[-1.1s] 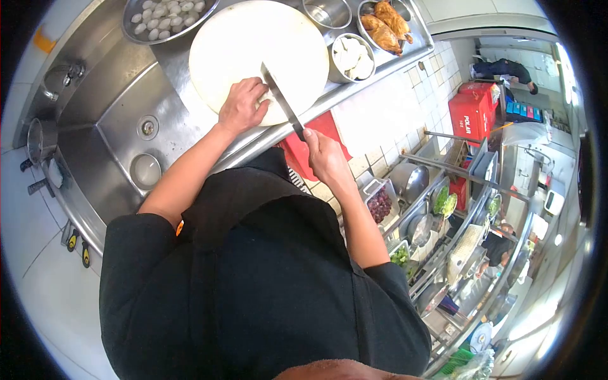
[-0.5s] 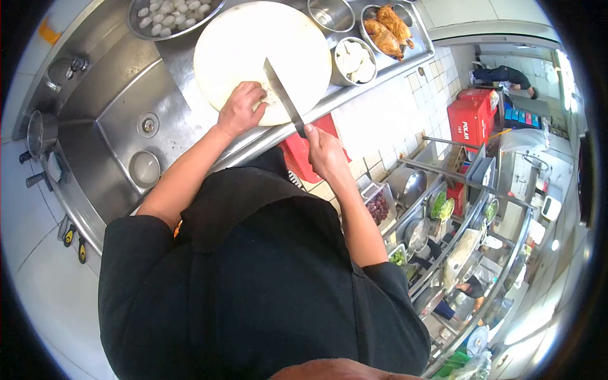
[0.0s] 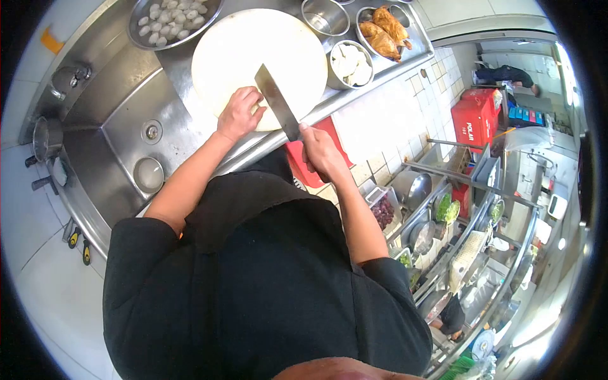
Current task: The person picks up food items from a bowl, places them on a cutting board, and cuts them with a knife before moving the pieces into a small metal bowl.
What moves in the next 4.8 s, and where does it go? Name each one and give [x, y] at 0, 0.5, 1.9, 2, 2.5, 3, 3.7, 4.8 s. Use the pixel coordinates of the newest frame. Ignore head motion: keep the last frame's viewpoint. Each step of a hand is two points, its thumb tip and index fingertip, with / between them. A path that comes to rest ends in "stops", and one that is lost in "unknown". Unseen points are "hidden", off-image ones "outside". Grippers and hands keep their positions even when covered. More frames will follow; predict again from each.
cleaver with wooden handle: [282, 109] [295, 134] [330, 107] [321, 105] [309, 101] [308, 92] [309, 94] [287, 75]
left hand: [263, 108]/[261, 98] [281, 98]/[281, 77] [198, 22]/[189, 17] [194, 27]/[181, 14] [199, 9]/[187, 10] [204, 19]/[201, 9] [197, 4]/outside [187, 10]/outside
right hand: [305, 123]/[301, 148] [313, 138]/[303, 160] [347, 127]/[331, 148] [341, 125]/[323, 146] [330, 120]/[314, 149] [328, 109]/[312, 139] [325, 113]/[314, 141] [344, 94]/[355, 86]

